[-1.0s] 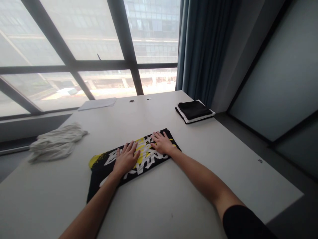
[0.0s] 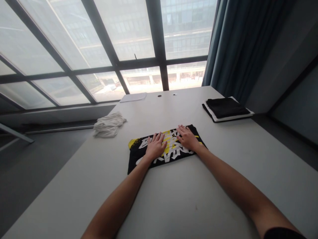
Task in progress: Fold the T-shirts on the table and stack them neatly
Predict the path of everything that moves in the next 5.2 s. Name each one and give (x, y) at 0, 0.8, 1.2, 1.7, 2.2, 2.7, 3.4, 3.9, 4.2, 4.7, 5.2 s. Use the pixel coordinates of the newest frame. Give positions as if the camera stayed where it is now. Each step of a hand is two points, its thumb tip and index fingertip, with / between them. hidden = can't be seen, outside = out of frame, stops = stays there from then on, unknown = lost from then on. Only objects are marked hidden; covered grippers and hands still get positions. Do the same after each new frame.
black printed T-shirt: (166, 147) (166, 147) (166, 147) (166, 147) (166, 147) (166, 147) (168, 147) (163, 146) (170, 142) (178, 141) (180, 142)
right hand: (178, 136)/(178, 128) (180, 135)/(180, 129) (185, 129)/(185, 123) (183, 133)/(184, 127) (185, 133)/(185, 127) (185, 133)/(185, 127) (175, 138)/(172, 134) (165, 144)/(162, 140) (173, 129)/(168, 130) (182, 133)/(180, 131) (187, 136)/(186, 131)

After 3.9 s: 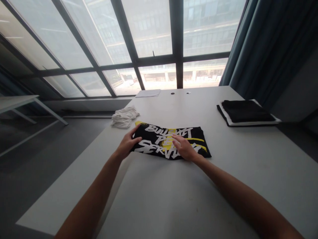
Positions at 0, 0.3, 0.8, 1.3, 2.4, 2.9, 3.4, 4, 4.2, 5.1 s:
black printed T-shirt: (171, 142) (179, 140) (186, 140) stops
left hand: (144, 138)/(141, 124) (168, 128)/(167, 113) (178, 135)/(182, 130) (178, 154)/(188, 144) (182, 137)/(181, 129) (189, 146)/(189, 136) (181, 137)/(180, 130) (183, 143)/(184, 134) (184, 145)/(185, 136) (185, 146)/(184, 135)
right hand: (173, 141)/(170, 136) (183, 127)/(178, 128) (191, 133)/(190, 130) (197, 136)/(196, 131) (200, 128)/(202, 123) (191, 135)/(192, 128) (191, 134)/(193, 127) (190, 137)/(187, 129) (189, 137)/(190, 130) (190, 136)/(192, 128)

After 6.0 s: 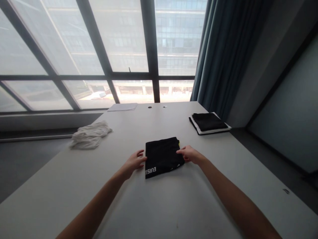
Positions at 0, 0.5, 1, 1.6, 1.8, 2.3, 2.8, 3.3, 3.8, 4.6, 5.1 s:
black printed T-shirt: (163, 157) (165, 156) (193, 135) (209, 114) (207, 119) (204, 119) (208, 122) stops
crumpled white T-shirt: (90, 135) (90, 135) (90, 135) (90, 135) (90, 135) (90, 135) (90, 135) (90, 135) (90, 135) (90, 135) (103, 140)
left hand: (149, 156)/(145, 151) (155, 160)/(149, 146) (182, 137)/(179, 128) (202, 113)/(199, 107) (200, 117)/(197, 111) (192, 116)/(190, 113) (162, 143)/(165, 138) (143, 157)/(144, 149) (143, 158)/(144, 150) (102, 148)/(97, 144) (116, 149)/(114, 149)
right hand: (176, 152)/(179, 152) (177, 149)/(177, 149) (208, 130)/(207, 130) (221, 111)/(222, 110) (217, 116)/(218, 115) (212, 117)/(213, 115) (185, 131)/(183, 126) (162, 151)/(163, 145) stops

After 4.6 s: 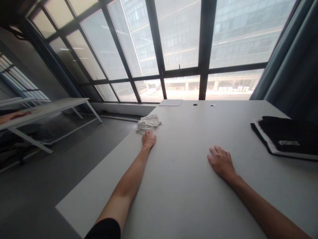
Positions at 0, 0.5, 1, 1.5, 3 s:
crumpled white T-shirt: (149, 123) (156, 129) (197, 137) (199, 142) (199, 139)
left hand: (155, 136)/(151, 131) (164, 139)/(163, 138) (194, 157)/(195, 154) (187, 151)/(187, 140) (177, 144)/(182, 134)
right hand: (210, 155)/(211, 149) (210, 155)/(211, 149) (217, 148)/(214, 143) (210, 152)/(208, 147) (227, 145)/(232, 136)

